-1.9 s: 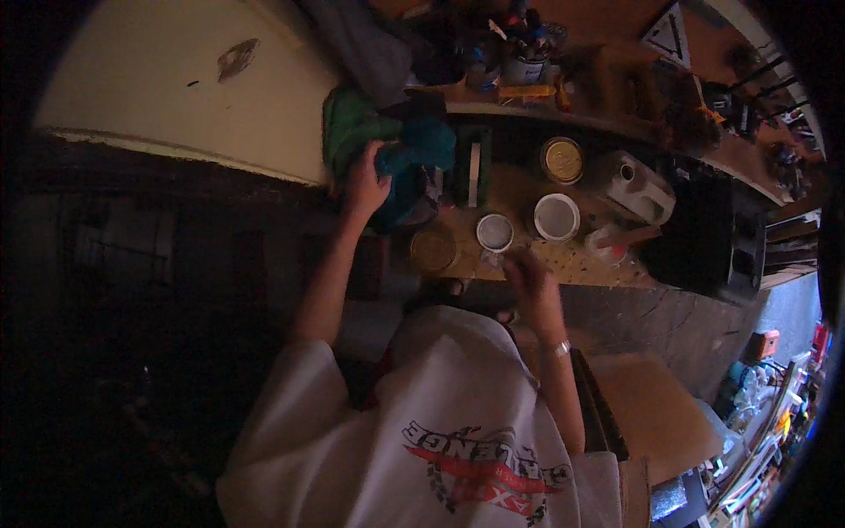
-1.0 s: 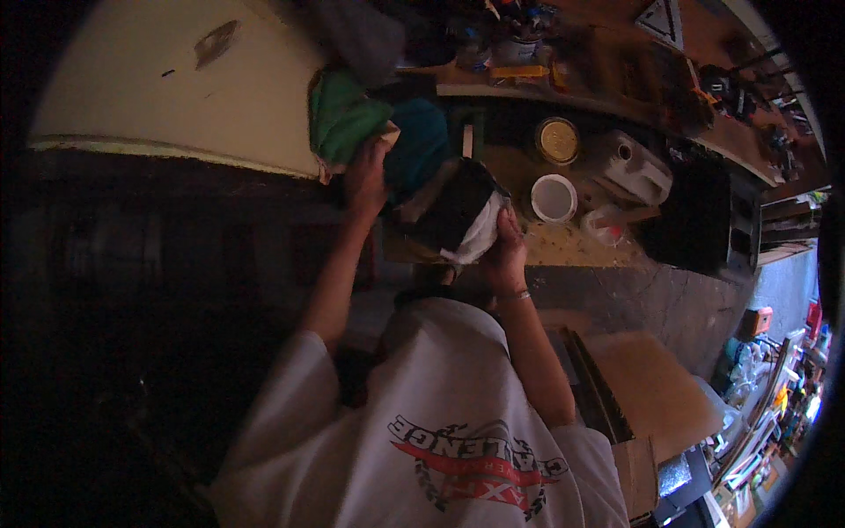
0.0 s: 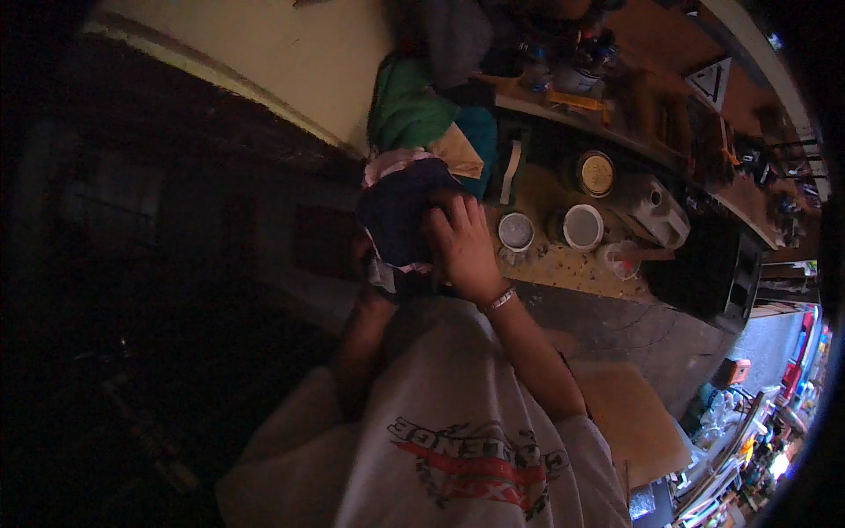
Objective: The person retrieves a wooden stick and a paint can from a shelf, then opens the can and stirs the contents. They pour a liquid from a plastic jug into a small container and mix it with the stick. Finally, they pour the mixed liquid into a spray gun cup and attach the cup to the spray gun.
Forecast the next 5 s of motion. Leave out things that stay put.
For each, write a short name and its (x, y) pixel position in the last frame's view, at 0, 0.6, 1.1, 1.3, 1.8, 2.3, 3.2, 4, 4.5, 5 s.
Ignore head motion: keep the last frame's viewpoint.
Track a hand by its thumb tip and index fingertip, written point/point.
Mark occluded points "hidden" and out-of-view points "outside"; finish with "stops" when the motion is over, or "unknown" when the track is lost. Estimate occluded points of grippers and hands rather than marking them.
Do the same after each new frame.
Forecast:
black and grey striped rag: (400, 275) (417, 236) (381, 267) (427, 267) (527, 298) (547, 297) (554, 273) (565, 271) stops
navy rag with pink edging: (407, 209) (412, 144) (426, 115) stops
Boysen lacquer can: hidden hidden hidden hidden hidden hidden hidden hidden outside (583, 293)
left hand: (418, 203)/(436, 175) (361, 222)/(380, 208) (353, 248)/(374, 241) (381, 249)/(396, 242) (495, 282)/(512, 278) (515, 287)/(532, 278) (549, 288)/(528, 265) unknown
right hand: (426, 235)/(426, 214) (443, 154)/(443, 137) (559, 251)/(565, 245) (646, 290)/(649, 290) (638, 263)/(639, 258) (630, 268)/(630, 263) (627, 260)/(622, 257) (640, 307)/(641, 310) (681, 320)/(682, 318) (636, 347)/(671, 273)

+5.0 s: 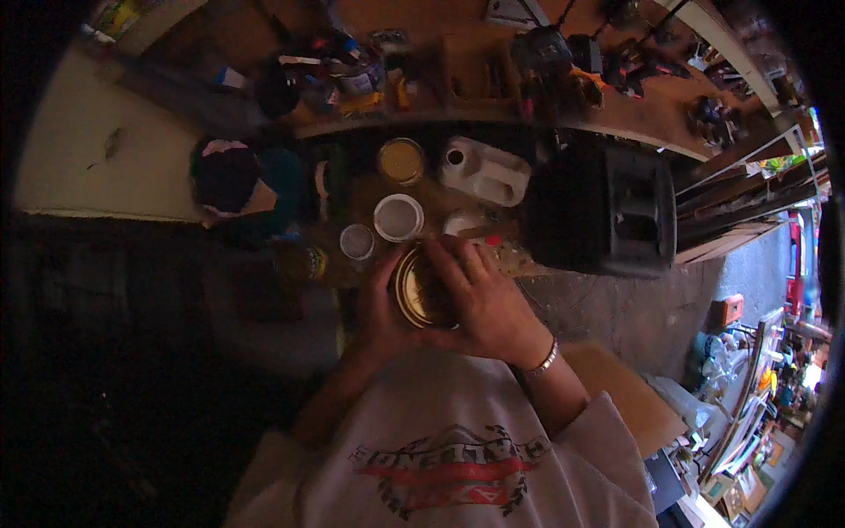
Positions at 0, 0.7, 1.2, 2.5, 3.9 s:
Boysen lacquer can: (428, 286) (416, 314) (411, 305) (408, 256) (397, 241)
round metal can lid: (430, 284) (406, 310) (512, 296) hidden hidden
left hand: (448, 319)/(408, 245) (422, 344)/(389, 272) (414, 327)/(377, 269) (439, 274)/(434, 215) (431, 256)/(453, 197)
right hand: (422, 334)/(433, 238) (396, 344)/(423, 273) (538, 294)/(516, 276) (476, 234)/(476, 229) (474, 232)/(476, 225)

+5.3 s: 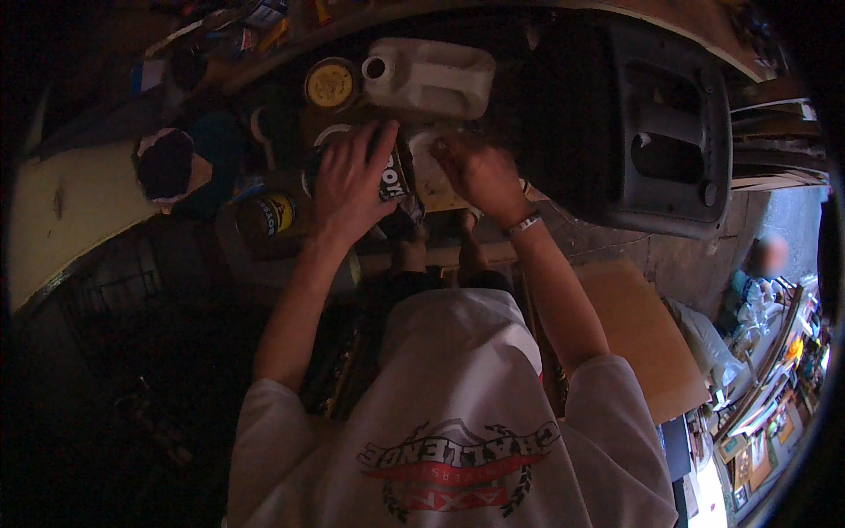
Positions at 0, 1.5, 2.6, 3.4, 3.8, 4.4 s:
flat wooden stirring stick: (434, 149) (444, 148) (462, 155) (513, 190) (471, 177) (451, 156)
Boysen lacquer can: (374, 169) (376, 185) (251, 162) (295, 132) (300, 126) (303, 128)
left hand: (389, 196)/(394, 121) (410, 211)/(348, 159) (309, 158)/(234, 152) (336, 137)/(280, 130) (338, 134)/(281, 125) (332, 157)/(287, 141)
right hand: (439, 156)/(445, 146) (454, 156)/(453, 145) (471, 164)/(469, 156) (560, 226)/(539, 225) (492, 202)/(496, 191) (460, 170)/(462, 160)

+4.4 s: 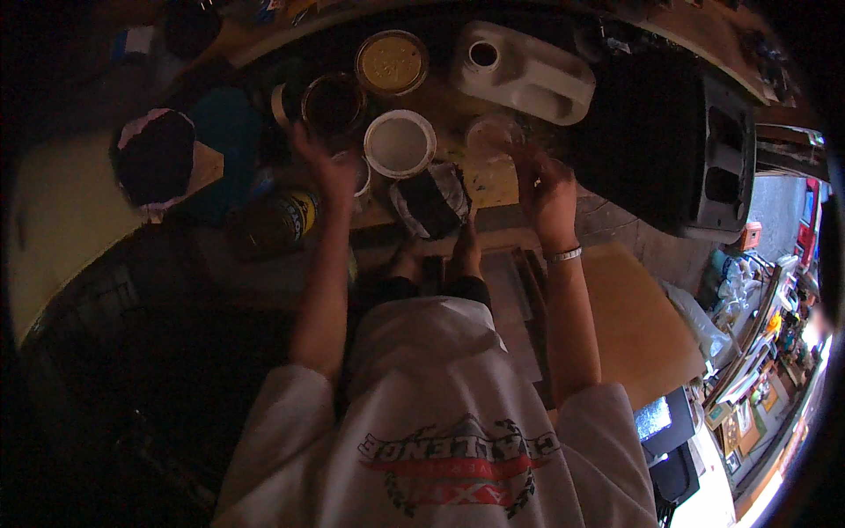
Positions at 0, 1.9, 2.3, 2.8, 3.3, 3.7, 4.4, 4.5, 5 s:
black and grey striped rag: (429, 201) (430, 248) (433, 241) (427, 240) (431, 234) (434, 229) (417, 213) (405, 220) (340, 249)
flat wooden stirring stick: (508, 148) (513, 145) (513, 140) (517, 144) (523, 169) (539, 174) (481, 297) (473, 306) (550, 246)
left hand: (352, 142)/(301, 123) (382, 239)/(420, 211) (445, 235)/(458, 207) (408, 223)/(437, 203) (442, 231)/(458, 203) (455, 228)/(462, 196) (347, 165)/(390, 172) (329, 177)/(373, 191) (288, 227)/(317, 198)
right hand: (518, 163)/(520, 154) (520, 158)/(519, 149) (521, 147)/(524, 137) (522, 146)/(524, 143) (550, 193)/(552, 179) (564, 197)/(564, 188) (521, 323)/(519, 309) (510, 336)/(509, 318) (614, 281)/(579, 255)

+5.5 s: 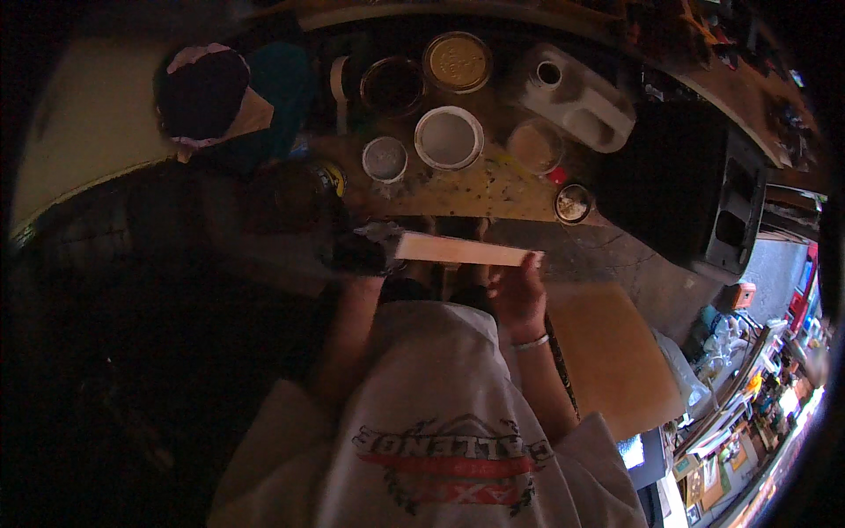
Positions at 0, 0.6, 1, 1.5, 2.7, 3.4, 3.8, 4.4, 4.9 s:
black and grey striped rag: (363, 246) (443, 208) (453, 203) (453, 203) hidden hidden hidden hidden hidden
flat wooden stirring stick: (465, 251) (511, 193) (511, 193) hidden hidden hidden hidden hidden hidden
clear plastic mixing cup: (535, 145) (535, 145) (539, 152) (536, 179) (680, 296) (708, 290) (707, 293) (711, 260) (684, 255)
left hand: (341, 219)/(373, 202) (396, 213)/(426, 197) (399, 226)/(400, 224) (439, 245)/(421, 218) (641, 302)/(643, 265) (663, 293)/(674, 258) (659, 296)/(674, 263) (669, 265)/(676, 227) (660, 257)/(643, 234)
right hand: (532, 255)/(510, 244) (516, 219)/(511, 223) (499, 171)/(540, 147) (479, 184)/(524, 155) (680, 279)/(680, 273) (801, 370)/(798, 365) (799, 348)/(797, 344) (818, 314)/(818, 308) (719, 188)/(717, 184)

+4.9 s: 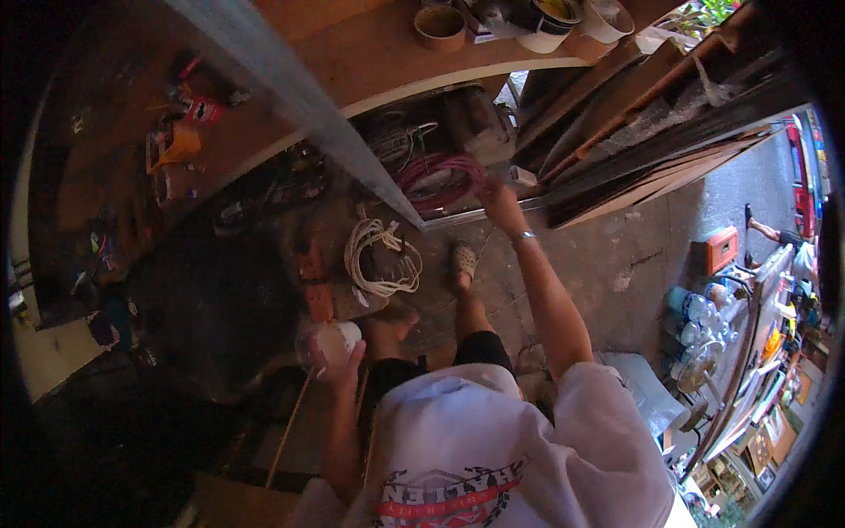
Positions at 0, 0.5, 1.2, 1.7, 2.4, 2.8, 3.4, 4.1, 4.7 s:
clear plastic mixing cup: (330, 347) (353, 399) (354, 395) hidden hidden (351, 402) (352, 393) stops
left hand: (357, 343)/(313, 331) (383, 391)/(344, 383) (382, 384)/(348, 377) unknown
right hand: (476, 189)/(478, 184) (421, 154)/(423, 140) (414, 152)/(412, 149) (421, 149)/(422, 138) (418, 150)/(422, 142) (433, 145)/(439, 139) (418, 148)/(418, 144) (416, 151)/(420, 149) (408, 154)/(417, 146)

